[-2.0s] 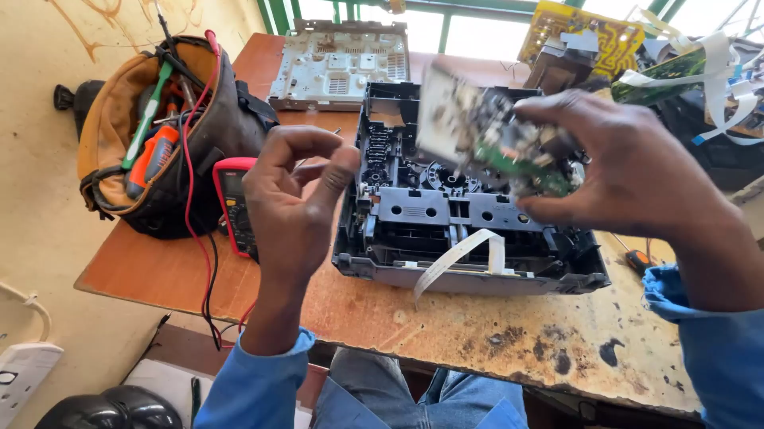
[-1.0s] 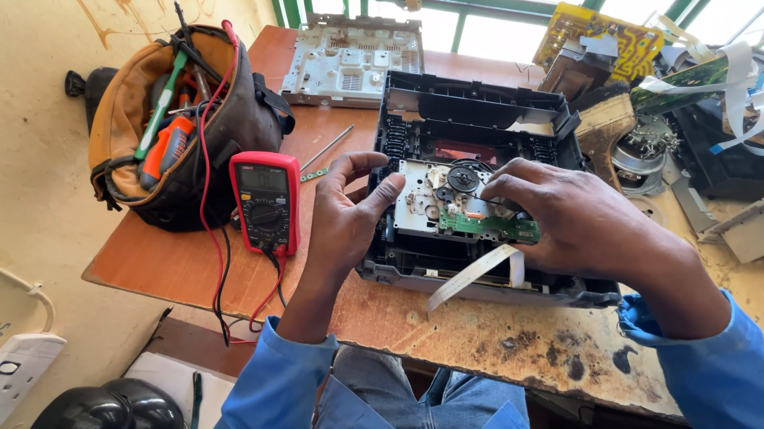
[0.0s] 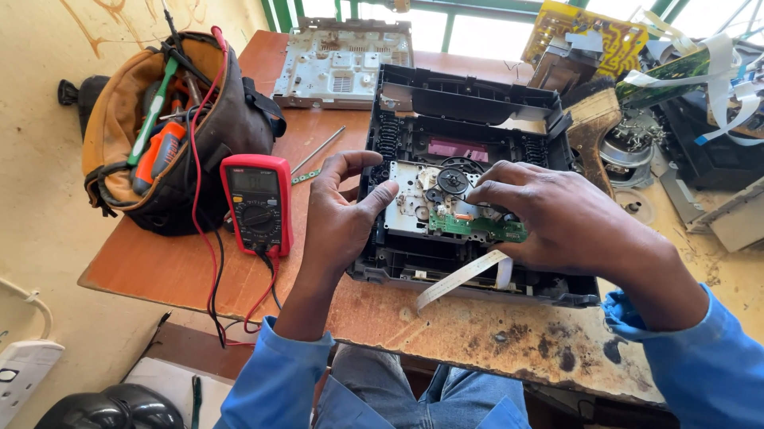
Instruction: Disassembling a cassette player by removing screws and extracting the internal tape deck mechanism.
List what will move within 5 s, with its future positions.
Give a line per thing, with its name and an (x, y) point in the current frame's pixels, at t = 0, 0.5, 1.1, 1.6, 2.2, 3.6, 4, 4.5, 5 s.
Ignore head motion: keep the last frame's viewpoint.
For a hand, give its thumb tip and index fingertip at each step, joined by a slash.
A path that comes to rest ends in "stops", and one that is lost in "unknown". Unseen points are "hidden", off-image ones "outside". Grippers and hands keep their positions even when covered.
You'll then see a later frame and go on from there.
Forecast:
metal tape deck mechanism with green circuit board: (474, 205) (469, 205) (473, 209) (472, 208) (468, 201) (473, 178) (477, 177) (481, 208) (474, 211)
left hand: (394, 183)/(382, 160) (390, 194)/(379, 166) (388, 194)/(388, 178) (389, 192)/(386, 197) (385, 189)/(382, 192) (375, 163)/(367, 191) (380, 164)/(359, 197) (395, 203)/(393, 199) (386, 200)/(382, 197)
right hand: (495, 245)/(466, 202) (490, 245)/(461, 186) (555, 267)/(542, 159) (545, 260)/(540, 166) (537, 251)/(538, 160) (561, 183)/(542, 166) (569, 176)/(547, 165) (563, 251)/(546, 169) (560, 259)/(537, 171)

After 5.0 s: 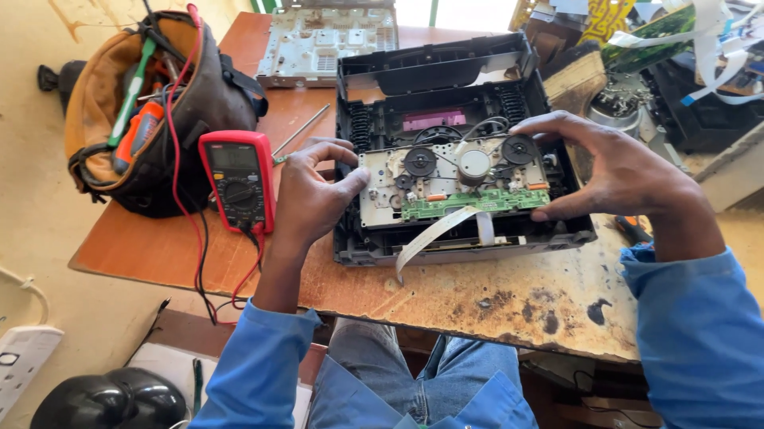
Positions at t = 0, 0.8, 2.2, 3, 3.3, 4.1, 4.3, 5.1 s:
metal tape deck mechanism with green circuit board: (452, 179) (455, 181) (457, 180) (472, 182) (470, 184) (474, 183) (476, 184) (464, 195)
black plastic cassette player housing: (449, 149) (449, 149) (456, 148) (443, 154) (438, 160) (380, 176) (388, 173) (393, 171)
left hand: (365, 171)/(361, 168) (376, 158)/(368, 166) (379, 159)/(369, 143) (400, 193)/(389, 174) (406, 196)/(394, 176) (382, 259)/(379, 189) (391, 258)/(380, 187) (380, 265)/(385, 214)
right hand: (538, 223)/(516, 136) (535, 225)/(514, 136) (541, 227)/(517, 140) (556, 195)/(523, 117) (523, 206)/(507, 114) (518, 212)/(430, 139) (532, 205)/(431, 146) (527, 207)/(425, 150)

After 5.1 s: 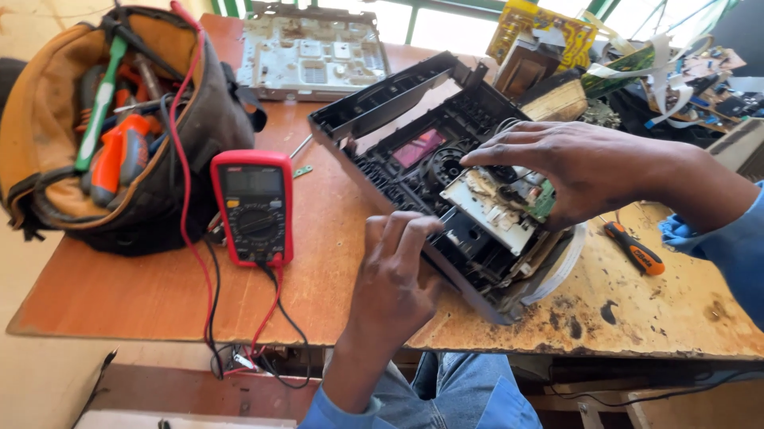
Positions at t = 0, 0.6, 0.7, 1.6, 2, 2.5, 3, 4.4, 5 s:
metal tape deck mechanism with green circuit board: (504, 203) (496, 210) (494, 211) (482, 210) (477, 205) (510, 198) (500, 186) (507, 115) (529, 178)
black plastic cassette player housing: (444, 181) (457, 171) (457, 172) (463, 174) (469, 176) (481, 178) (491, 170) (574, 154) (574, 154)
left hand: (425, 278)/(439, 226) (413, 263)/(425, 233) (417, 264)/(425, 232) (437, 255)/(420, 228) (412, 264)/(424, 226) (428, 267)/(431, 234) (451, 265)/(438, 240) (529, 94)/(451, 59) (549, 98)/(483, 104)
right hand: (561, 212)/(460, 159) (534, 229)/(454, 166) (527, 232)/(453, 167) (500, 256)/(440, 167) (507, 232)/(436, 163) (535, 230)/(489, 126) (578, 150)/(562, 135) (530, 127)/(566, 138) (529, 189)/(534, 148)

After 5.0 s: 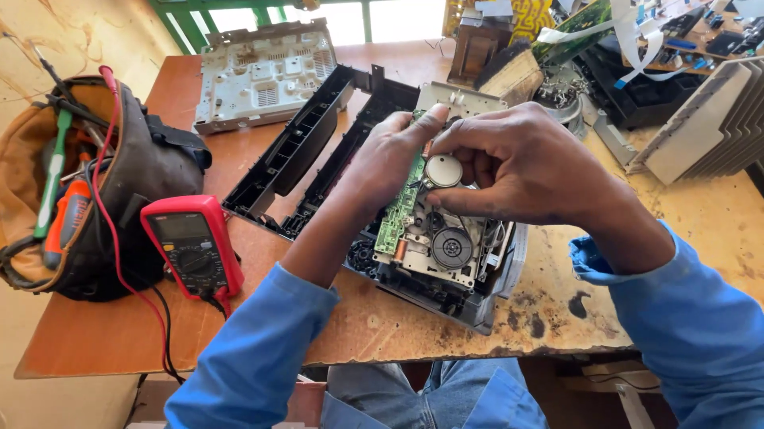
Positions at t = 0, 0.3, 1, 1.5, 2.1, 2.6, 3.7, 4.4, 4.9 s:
metal tape deck mechanism with green circuit board: (444, 191) (464, 202) (465, 210) (461, 211) (464, 208) (471, 210) (469, 189) stops
black plastic cassette player housing: (376, 197) (376, 197) (366, 196) (366, 199) (376, 193) (367, 196) (329, 199) (358, 186) (376, 183)
left hand: (443, 107)/(408, 111) (422, 157)/(406, 137) (421, 331)/(397, 249) (417, 317)/(389, 253) (424, 314)/(385, 272) (442, 316)/(400, 287) (432, 287)/(412, 298) (449, 289)/(422, 294) (455, 289)/(428, 294)
right hand: (430, 209)/(434, 162) (452, 217)/(464, 181) (458, 226)/(466, 187) (453, 232)/(460, 195) (460, 229)/(459, 186) (482, 227)/(465, 185) (470, 207)/(460, 161) (471, 205)/(465, 168) (465, 202)/(466, 167)

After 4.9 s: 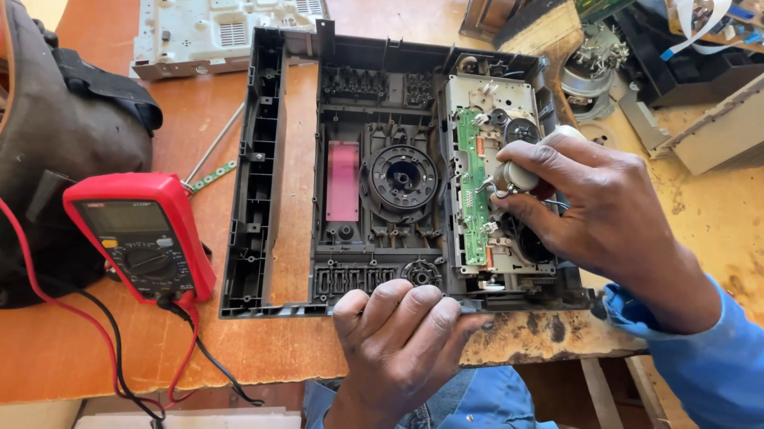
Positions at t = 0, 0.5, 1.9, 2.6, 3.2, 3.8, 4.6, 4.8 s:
metal tape deck mechanism with green circuit board: (499, 185) (495, 145) stops
black plastic cassette player housing: (394, 179) (395, 183) (399, 158) stops
orange and black screwdriver: hidden hidden (649, 221) (750, 143) (741, 160) outside outside (673, 97)
left hand: (485, 313)/(451, 317) (490, 316)/(451, 315) (492, 269)/(458, 271) (655, 333)/(637, 327) (688, 315)/(681, 307) (651, 213)/(636, 143) (591, 162)/(574, 164) (575, 177)/(559, 180)
right hand: (495, 202)/(500, 158) (518, 209)/(504, 140) (637, 201)/(648, 187) (704, 151)/(710, 142) (706, 166)/(722, 161) outside outside (658, 135)/(686, 79)

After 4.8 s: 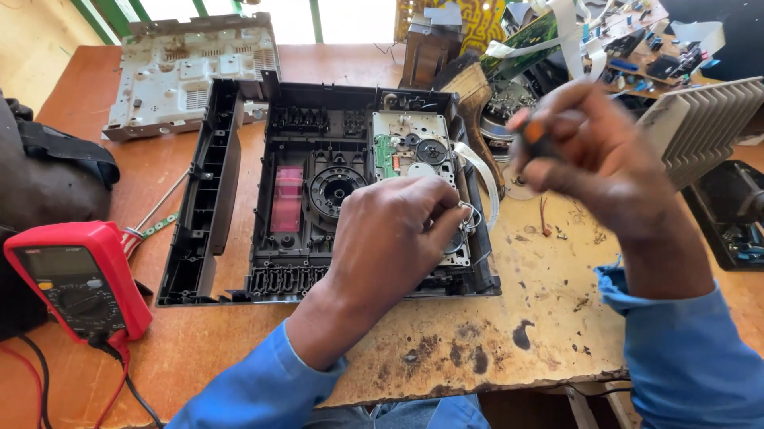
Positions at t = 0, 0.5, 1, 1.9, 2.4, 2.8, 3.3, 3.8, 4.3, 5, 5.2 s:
orange and black screwdriver: (535, 141) (485, 199) (512, 231) (491, 253) (489, 253) (496, 250) (490, 241) (484, 243) (497, 245) (570, 293) (568, 288)
left hand: (466, 211)/(452, 214) (470, 211)/(455, 214) (464, 265)/(464, 222) (435, 320)/(444, 253) (426, 332)/(454, 264) (424, 337)/(463, 277) (422, 327)/(467, 278) (420, 327)/(468, 277) (419, 330)/(458, 282) (418, 310)/(460, 271) (415, 311)/(461, 272)
right hand: (529, 173)/(543, 126) (470, 223)/(471, 213) (490, 258)/(524, 261) (467, 270)/(487, 284) (461, 270)/(477, 277) (473, 274)/(485, 266) (470, 272)/(487, 272) (463, 277)/(477, 276) (481, 264)/(484, 258) (549, 309)/(575, 277) (548, 303)/(575, 272)

